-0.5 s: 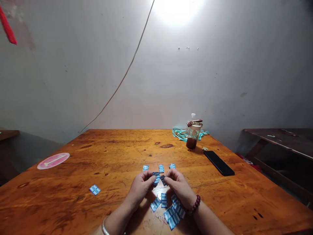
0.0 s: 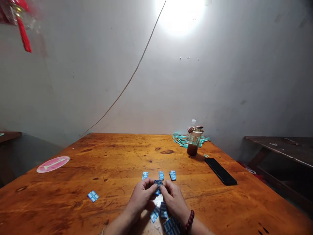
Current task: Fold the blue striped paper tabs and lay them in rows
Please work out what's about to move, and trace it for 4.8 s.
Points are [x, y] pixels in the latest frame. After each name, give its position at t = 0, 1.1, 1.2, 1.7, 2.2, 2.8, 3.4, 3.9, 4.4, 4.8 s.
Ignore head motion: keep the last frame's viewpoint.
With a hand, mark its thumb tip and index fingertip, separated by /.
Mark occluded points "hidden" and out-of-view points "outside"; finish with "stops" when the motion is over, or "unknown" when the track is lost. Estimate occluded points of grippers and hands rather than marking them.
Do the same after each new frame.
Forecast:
blue striped paper tab: [158, 183] [160, 182] [160, 182] [160, 182] [159, 184] [158, 190] [157, 190] [157, 189] [157, 191] [161, 185]
right hand: [161, 186]/[162, 194] [161, 184]/[162, 189] [161, 184]/[162, 189] [162, 184]/[161, 192] [162, 187]/[158, 184] [161, 187]/[161, 191] [164, 190]/[157, 185] [163, 185]/[162, 188] [162, 188]/[159, 186] [164, 183]/[165, 186]

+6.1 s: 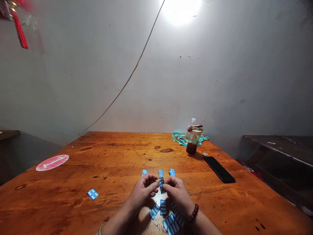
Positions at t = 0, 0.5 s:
left hand: [160, 183]/[158, 181] [161, 185]/[157, 189]

